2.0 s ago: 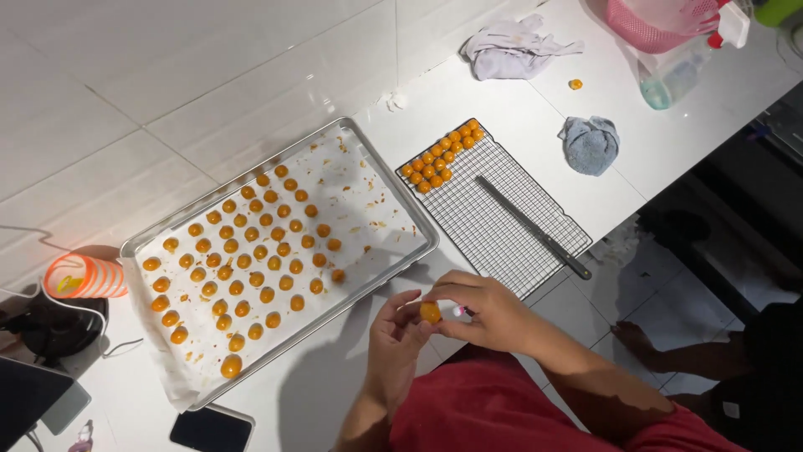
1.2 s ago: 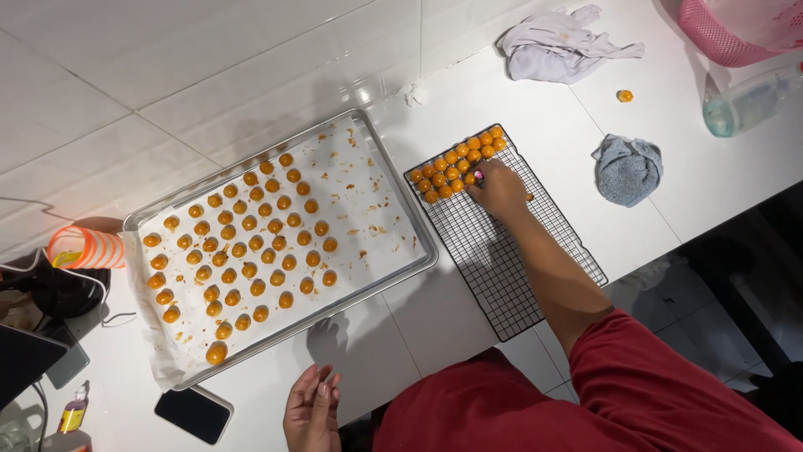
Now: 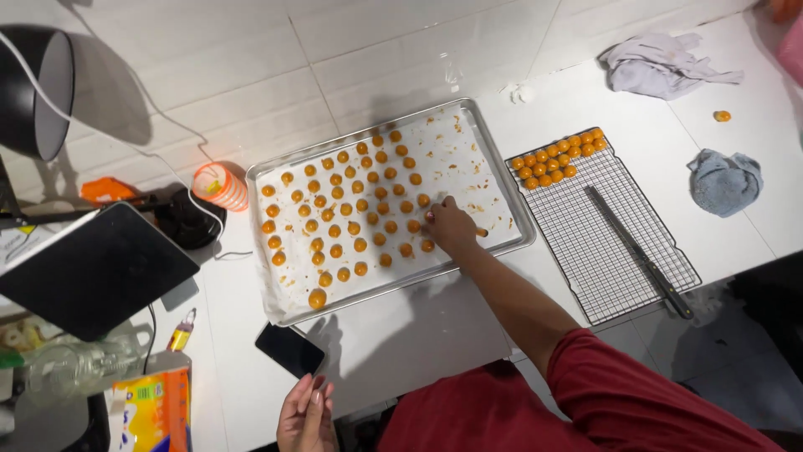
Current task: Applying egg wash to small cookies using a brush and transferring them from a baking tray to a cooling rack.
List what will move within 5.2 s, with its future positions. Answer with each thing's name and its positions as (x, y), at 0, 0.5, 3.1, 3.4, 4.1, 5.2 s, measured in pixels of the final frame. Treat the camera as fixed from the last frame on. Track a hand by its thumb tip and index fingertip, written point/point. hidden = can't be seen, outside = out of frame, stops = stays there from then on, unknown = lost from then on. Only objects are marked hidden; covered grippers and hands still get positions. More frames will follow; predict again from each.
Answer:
brush with pink and white handle: (454, 223) (449, 235) (538, 291) (498, 301) (429, 339) (407, 359)
small round golden cookie: (429, 216) (422, 219) hidden (293, 340) (358, 334) (354, 347)
left hand: (319, 392)/(310, 377) (295, 361)/(298, 345) unknown
right hand: (424, 225)/(436, 223) (427, 225)/(429, 222) (551, 279)/(592, 243) (550, 265)/(520, 249) (441, 343)/(454, 335) (423, 366)/(431, 369)

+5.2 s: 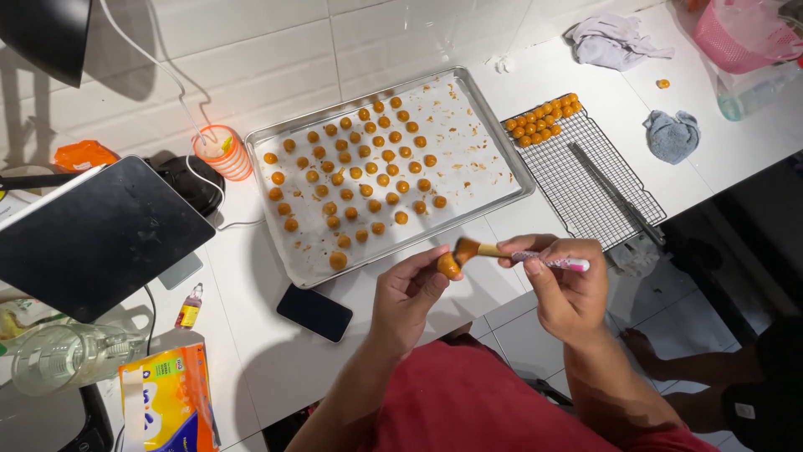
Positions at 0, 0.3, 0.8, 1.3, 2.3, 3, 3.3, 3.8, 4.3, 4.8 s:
brush with pink and white handle: (517, 256) (518, 258) (515, 267) (515, 278) (518, 274) (512, 285) (513, 285) (515, 287) (517, 290) (521, 278)
small round golden cookie: (448, 265) (450, 270) (445, 274) (442, 275) (444, 281) (444, 275) (444, 275) (443, 275) (444, 277) (449, 290)
left hand: (444, 277)/(445, 250) (444, 282)/(447, 254) (439, 286)/(443, 258) (440, 287)/(440, 257) (443, 291)/(441, 262) (442, 289)/(442, 261) (441, 288)/(441, 260) (440, 289)/(442, 261) (441, 291)/(441, 262) (446, 302)/(443, 272)
right hand: (533, 260)/(546, 258) (536, 262)/(547, 260) (533, 271)/(543, 269) (530, 283)/(536, 280) (534, 280)/(538, 280) (530, 290)/(530, 286) (531, 289)/(533, 287) (531, 292)/(535, 288) (534, 292)/(537, 290) (536, 286)/(540, 282)

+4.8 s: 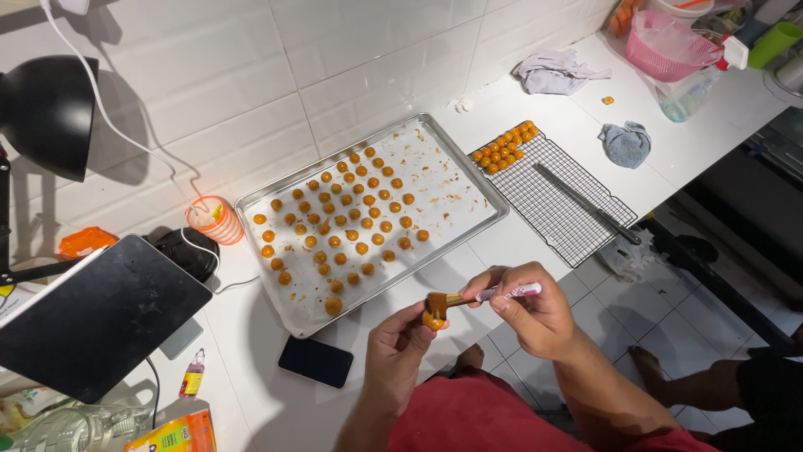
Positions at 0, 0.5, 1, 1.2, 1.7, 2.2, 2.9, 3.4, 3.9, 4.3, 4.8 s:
brush with pink and white handle: (484, 295) (482, 314) (472, 314) (477, 311) (474, 313) (474, 307) (480, 313) (480, 308) (475, 303) (476, 294) (514, 280)
left hand: (430, 331)/(425, 303) (426, 328)/(424, 302) (431, 328)/(428, 302) (425, 326)/(422, 300) (423, 323)/(424, 297) (429, 325)/(430, 301) (426, 328)/(425, 302) (427, 332)/(426, 306) (420, 329)/(421, 304) (424, 328)/(424, 303) (438, 317)/(440, 292)
right hand: (498, 300)/(501, 296) (495, 311)/(497, 310) (488, 316)/(488, 312) (490, 309)/(490, 305) (483, 309)/(486, 306) (486, 308)/(489, 305) (486, 310)/(487, 304) (489, 304)/(490, 301) (483, 303)/(483, 297) (488, 297)/(488, 295) (489, 279)/(479, 270)

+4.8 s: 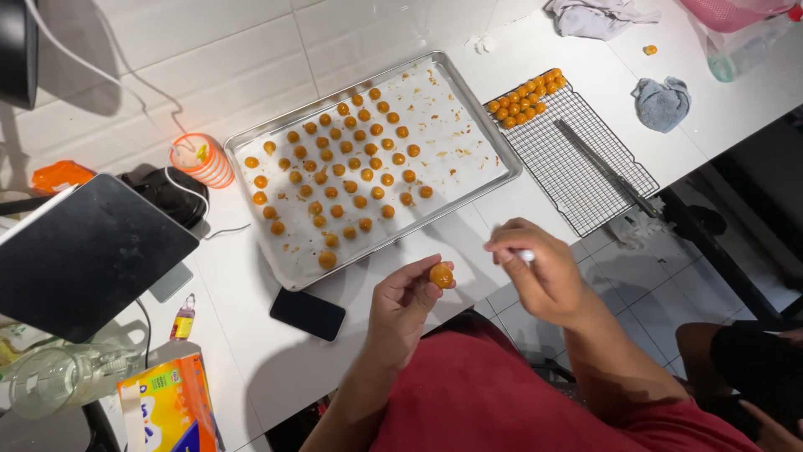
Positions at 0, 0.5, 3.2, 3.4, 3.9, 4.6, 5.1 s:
brush with pink and white handle: (522, 255) (522, 226) (552, 108) (522, 142) (441, 153) (439, 153) (431, 203)
small round golden cookie: (442, 275) (490, 228) (537, 105) (546, 96) stops
small round golden cookie: (413, 151) (413, 151) (413, 151) (413, 151) (413, 150) (413, 148) (404, 197)
left hand: (433, 285)/(438, 257) (488, 238)/(483, 222) (387, 302)/(380, 292) (378, 296)/(369, 286) (309, 353)/(300, 343) (295, 347)/(287, 336) (351, 281)/(354, 266)
right hand: (493, 252)/(483, 241) (499, 237)/(498, 209) (540, 118)/(551, 102) (493, 146)/(496, 134) (410, 159)/(419, 153) (411, 148)/(417, 143) (403, 212)/(402, 190)

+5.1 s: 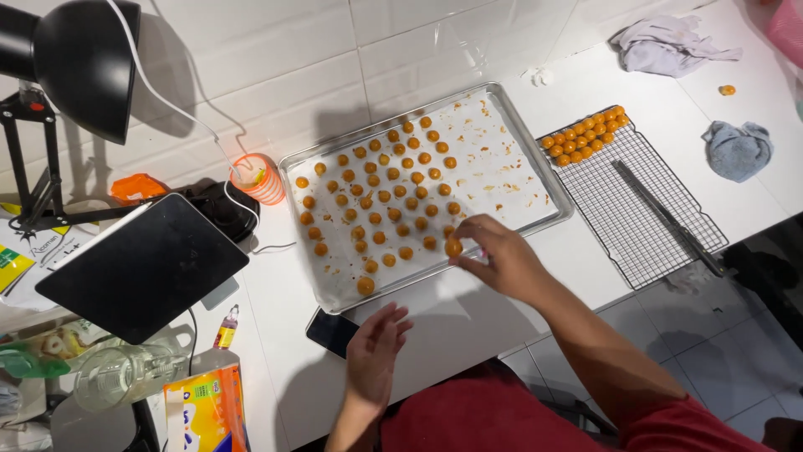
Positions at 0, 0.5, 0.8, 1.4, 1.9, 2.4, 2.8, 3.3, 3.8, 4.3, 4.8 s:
brush with pink and white handle: (481, 256) (503, 338) (553, 347) (516, 340) (526, 357) (536, 352) (537, 362) (537, 365) (533, 370) (548, 355) (750, 347)
small round golden cookie: (453, 247) (464, 319) (451, 326) (451, 336) (453, 340) (463, 332) (475, 333) (475, 342) (475, 343) (485, 329) (449, 301)
left hand: (391, 323)/(394, 306) (454, 327)/(465, 301) (446, 337)/(455, 307) (446, 347)/(456, 313) (444, 350)/(455, 315) (456, 340)/(465, 306) (470, 345)/(482, 311) (466, 348)/(476, 315) (464, 355)/(472, 319) (477, 343)/(482, 307) (445, 310)/(444, 285)
right hand: (450, 262)/(452, 240) (463, 349)/(465, 306) (559, 367)/(532, 328) (543, 360)/(538, 353) (562, 379)/(551, 369) (563, 362)/(554, 353) (548, 366)/(561, 360) (554, 373)/(560, 367) (545, 375)/(550, 370) (564, 362)/(566, 356) (695, 402)/outside

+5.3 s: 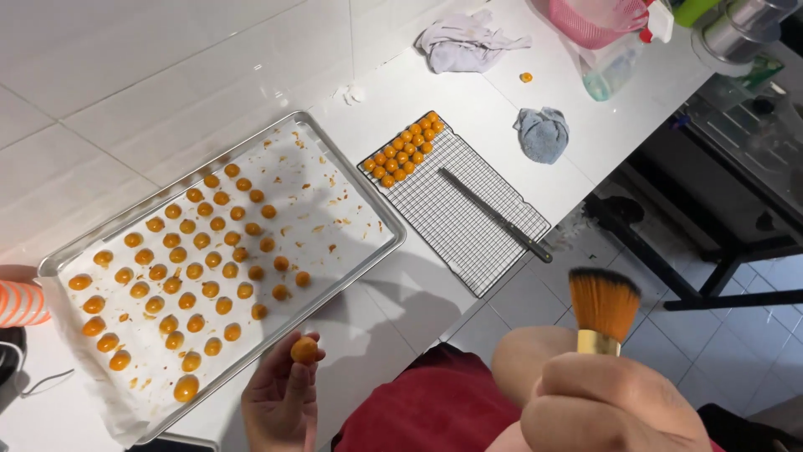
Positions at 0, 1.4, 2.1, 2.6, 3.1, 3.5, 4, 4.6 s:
brush with pink and white handle: (601, 329) (461, 139) (449, 142) (354, 200) (299, 210) (272, 208) (220, 439) outside
small round golden cookie: (305, 350) (450, 136) (437, 142) stops
small round golden cookie: (269, 211) (269, 211) (269, 211) (269, 211) (267, 211) (262, 214) outside outside
left hand: (303, 367)/(295, 336) (352, 338)/(341, 326) (310, 368)/(307, 358) (278, 409)/(273, 392) outside outside (180, 449)/(214, 405) outside/(255, 430)
right hand: (503, 393)/(521, 439) (446, 143)/(452, 133) (432, 151)/(440, 137) (342, 208)/(341, 193) (264, 219)/(273, 206) (261, 217)/(265, 208) outside/(179, 442) outside

